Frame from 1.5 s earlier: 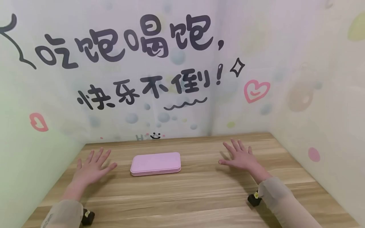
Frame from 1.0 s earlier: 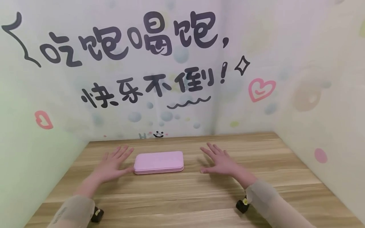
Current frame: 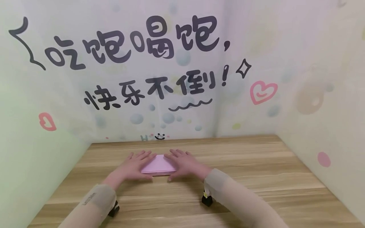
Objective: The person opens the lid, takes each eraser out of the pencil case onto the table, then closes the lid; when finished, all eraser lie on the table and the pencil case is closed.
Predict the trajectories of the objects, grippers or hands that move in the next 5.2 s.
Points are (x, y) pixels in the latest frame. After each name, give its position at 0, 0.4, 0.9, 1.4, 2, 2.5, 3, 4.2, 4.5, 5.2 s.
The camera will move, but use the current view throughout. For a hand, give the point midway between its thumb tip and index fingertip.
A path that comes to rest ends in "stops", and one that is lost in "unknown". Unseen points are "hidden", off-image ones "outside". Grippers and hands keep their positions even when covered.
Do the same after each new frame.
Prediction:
left hand: (154, 165) (156, 165) (158, 164) (159, 164) (159, 164) (159, 164) (158, 164) (145, 155) (145, 154) (146, 161)
right hand: (165, 166) (164, 166) (163, 165) (162, 166) (162, 165) (162, 165) (164, 162) (179, 142) (180, 146) (182, 156)

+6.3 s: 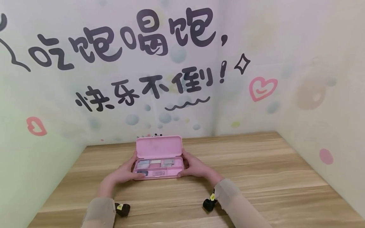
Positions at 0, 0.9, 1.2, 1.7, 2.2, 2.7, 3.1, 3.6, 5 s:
right hand: (178, 160) (178, 163) (179, 160) (176, 156) (169, 158) (168, 161) (166, 163) (165, 164) (170, 156)

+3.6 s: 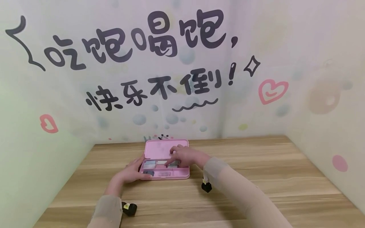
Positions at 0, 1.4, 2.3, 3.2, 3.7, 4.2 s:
green-grey eraser: (174, 163) (176, 158) (185, 158) (198, 157) (200, 158) (201, 161)
right hand: (172, 165) (176, 157) (186, 159) (198, 157) (200, 159) (200, 161)

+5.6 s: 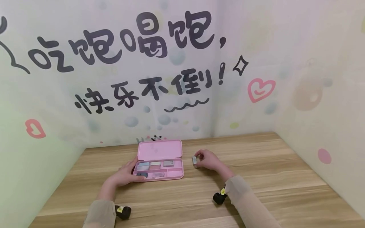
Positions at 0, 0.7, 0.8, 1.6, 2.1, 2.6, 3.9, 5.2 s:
pale grey eraser: (169, 163) (169, 163) (169, 163) (169, 163) (169, 163) (168, 163) (169, 162) (186, 152)
right hand: (194, 161) (189, 155) (187, 155) (171, 158) (168, 162) (167, 164) (169, 163) (185, 153)

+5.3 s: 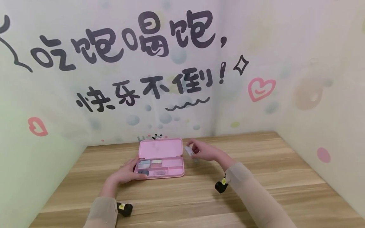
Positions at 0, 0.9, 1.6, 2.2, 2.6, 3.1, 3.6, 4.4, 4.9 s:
pale grey eraser: (189, 151) (203, 151) (204, 157) stops
right hand: (188, 151) (201, 152) (202, 157) (202, 158) (202, 158) (201, 156) (184, 156) (159, 168) (159, 171)

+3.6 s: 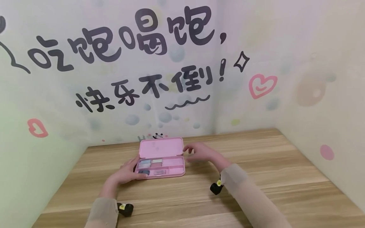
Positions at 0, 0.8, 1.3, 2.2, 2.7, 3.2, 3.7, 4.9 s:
lilac eraser: (160, 172) (160, 172) (159, 171) (159, 170) (163, 163) (170, 162) (186, 154) (212, 148)
right hand: (184, 156) (159, 168) (160, 171) (159, 170) (162, 163) (170, 162) (185, 155) (210, 148)

